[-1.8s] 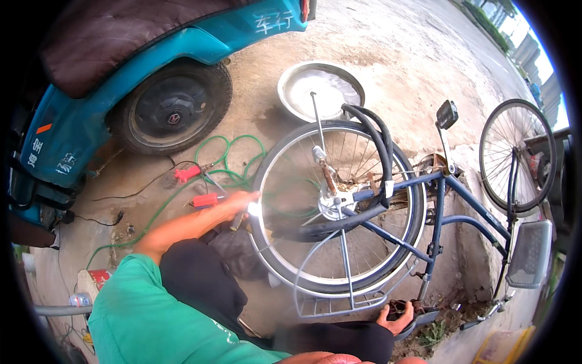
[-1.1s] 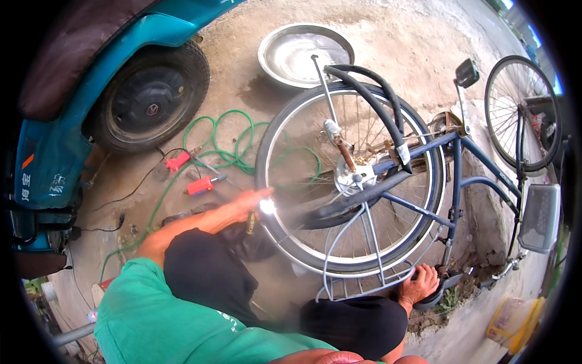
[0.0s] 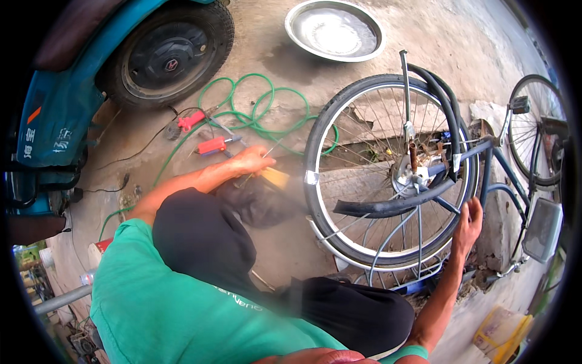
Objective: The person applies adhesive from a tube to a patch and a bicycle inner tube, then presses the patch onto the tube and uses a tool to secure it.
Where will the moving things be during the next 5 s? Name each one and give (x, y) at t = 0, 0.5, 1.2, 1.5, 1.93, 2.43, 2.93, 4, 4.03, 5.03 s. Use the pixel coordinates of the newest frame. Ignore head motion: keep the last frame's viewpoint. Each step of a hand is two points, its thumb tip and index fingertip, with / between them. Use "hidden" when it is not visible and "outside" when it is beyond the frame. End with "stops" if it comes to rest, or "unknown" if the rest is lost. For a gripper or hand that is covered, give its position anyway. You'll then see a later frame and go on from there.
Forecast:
black bicycle inner tube: (454, 141) (464, 155) (280, 126) (243, 139) (239, 136) (244, 134) (262, 147) (331, 196) (326, 206) (359, 146)
left hand: (273, 162)/(266, 164) (258, 162)/(251, 156) (283, 93)/(305, 108) (269, 102)/(279, 101) (258, 97)/(269, 96) (258, 82)/(269, 81) (271, 115)/(281, 117) (326, 211)/(328, 210) (328, 213)/(329, 211) (315, 155)/(312, 164)
right hand: (467, 206)/(474, 199) (468, 158)/(468, 158) (274, 229)/(271, 199) (300, 237)/(296, 218) (424, 198)/(424, 200) (467, 184)/(470, 188) (477, 197)/(484, 200) (333, 168)/(336, 161) (327, 169)/(330, 163) (312, 181)/(318, 178)

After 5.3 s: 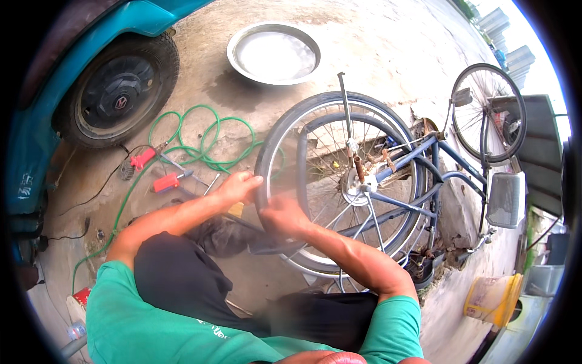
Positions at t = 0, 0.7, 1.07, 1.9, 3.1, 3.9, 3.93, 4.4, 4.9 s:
bicycle rear wheel with black tire: (343, 184) (342, 185) (343, 185) (338, 186) (327, 189) (337, 188) stops
left hand: (260, 177)/(258, 186) (261, 182)/(261, 186) (259, 185)/(258, 189) (264, 186)/(262, 191) (277, 187)/(260, 171) (266, 188)/(261, 180) stops
right hand: (261, 213)/(267, 209) (270, 241)/(280, 236) (262, 164)/(259, 173) (262, 173)/(266, 174) (263, 154)/(259, 171) (272, 189)/(272, 178) (271, 189)/(271, 179) (270, 184)/(268, 175) (269, 184)/(270, 182)

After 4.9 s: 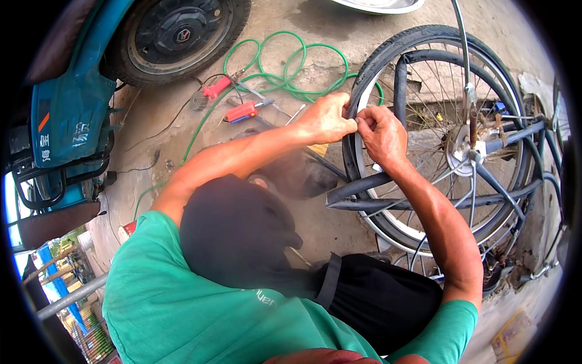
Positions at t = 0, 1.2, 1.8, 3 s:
left hand: (353, 124)/(349, 117) (352, 124)/(346, 116) (360, 124)/(349, 109) (291, 55)/(296, 64)
right hand: (361, 121)/(362, 119) (364, 132)/(360, 123) (369, 126)/(366, 118) (370, 145)/(369, 135)

